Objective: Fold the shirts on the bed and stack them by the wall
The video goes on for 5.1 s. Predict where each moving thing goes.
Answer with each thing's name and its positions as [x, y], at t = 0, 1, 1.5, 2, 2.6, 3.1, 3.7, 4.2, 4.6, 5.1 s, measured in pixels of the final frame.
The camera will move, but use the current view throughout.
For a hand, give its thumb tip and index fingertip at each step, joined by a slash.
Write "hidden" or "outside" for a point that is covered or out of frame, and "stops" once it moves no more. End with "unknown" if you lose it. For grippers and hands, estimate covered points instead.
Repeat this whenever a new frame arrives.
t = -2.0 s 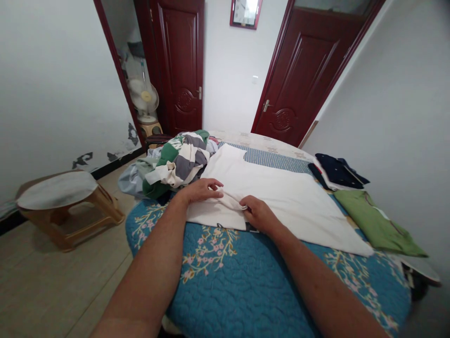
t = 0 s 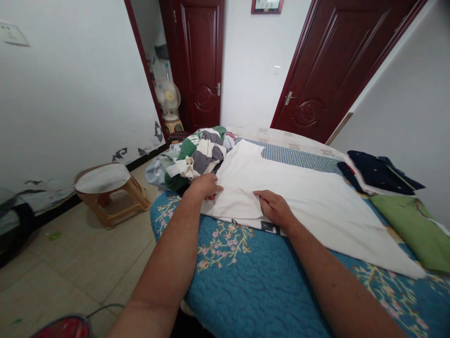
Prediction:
white T-shirt with dark print: [288, 191] [300, 195] [284, 186] [276, 191] [275, 189] [272, 188] [270, 186] stops
left hand: [220, 191]/[218, 184] [226, 175]/[228, 172] [251, 193]/[249, 182] unknown
right hand: [261, 199]/[252, 193] [260, 195]/[256, 186] [253, 200]/[256, 187] [307, 192]/[312, 184] [320, 202]/[324, 196] [337, 198]/[348, 195] [351, 187]/[348, 191] [332, 187]/[327, 187] [356, 191]/[353, 190] [349, 186]/[345, 189]

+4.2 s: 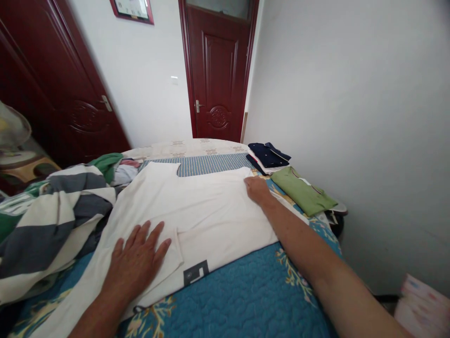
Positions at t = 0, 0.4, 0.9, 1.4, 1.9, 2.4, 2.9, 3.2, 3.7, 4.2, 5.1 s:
left hand: [163, 243]/[161, 225] [163, 243]/[161, 225] [163, 243]/[161, 225] [163, 242]/[161, 225] [163, 243]/[160, 225] [162, 243]/[161, 225] [163, 243]/[161, 225] [163, 243]/[161, 225] [166, 242]/[163, 226] [170, 244]/[164, 227] [152, 240]/[145, 226]
right hand: [249, 184]/[246, 185] [264, 180]/[263, 178] [259, 178]/[258, 180] [260, 178]/[258, 175] [255, 181]/[256, 182] [262, 173]/[263, 173] [266, 178]/[264, 179] [269, 176]/[267, 176] [222, 203]/[220, 192] [218, 195]/[220, 185] [201, 194]/[205, 185]

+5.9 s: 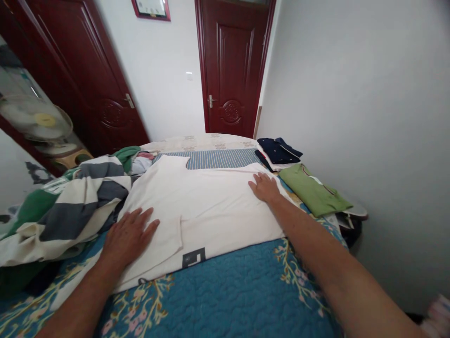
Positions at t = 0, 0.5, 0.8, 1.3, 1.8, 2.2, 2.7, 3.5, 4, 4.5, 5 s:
left hand: [155, 222]/[151, 210] [154, 223]/[150, 210] [155, 222]/[151, 211] [158, 222]/[153, 210] [145, 222]/[142, 217] [144, 219]/[142, 210] [145, 217]/[141, 209] [186, 199]/[185, 188] [183, 196]/[177, 187] [184, 197]/[177, 188] [174, 194]/[167, 188]
right hand: [250, 182]/[254, 175] [254, 182]/[257, 175] [254, 184]/[256, 177] [259, 184]/[262, 179] [261, 184]/[264, 179] [259, 184]/[263, 178] [261, 181]/[264, 176] [227, 187]/[226, 178] [228, 169]/[232, 163] [218, 191]/[216, 182] [178, 192]/[177, 183]

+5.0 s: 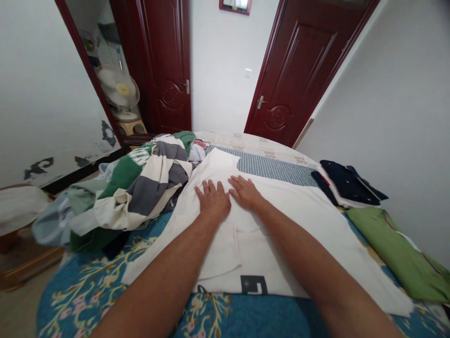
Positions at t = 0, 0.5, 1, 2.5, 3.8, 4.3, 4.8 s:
white T-shirt with dark print: [252, 220] [250, 218] [250, 212] [248, 213] [246, 212] [246, 213] [252, 216]
right hand: [230, 190]/[228, 180] [230, 186]/[232, 173] [289, 206]/[288, 195] [324, 199]/[319, 190] [318, 185]/[318, 183] stops

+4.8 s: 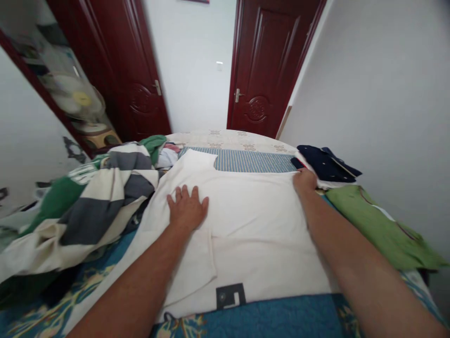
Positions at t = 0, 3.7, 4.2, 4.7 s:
white T-shirt with dark print: [233, 216] [234, 238] [226, 228] [232, 236]
left hand: [204, 198]/[194, 189] [144, 217]/[138, 218] unknown
right hand: [297, 173]/[297, 171] [350, 217]/[340, 215] [346, 225]/[337, 229] [339, 225]/[335, 226]

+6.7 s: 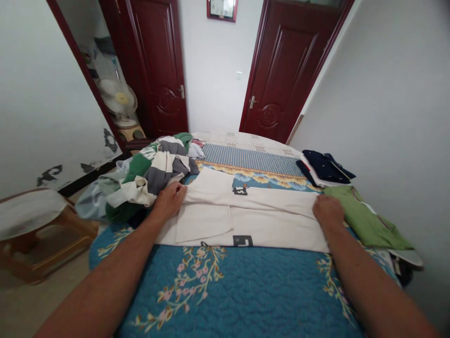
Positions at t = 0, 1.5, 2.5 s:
right hand: [317, 199]/[316, 200] [229, 242]/[232, 239] [235, 236]/[230, 235]

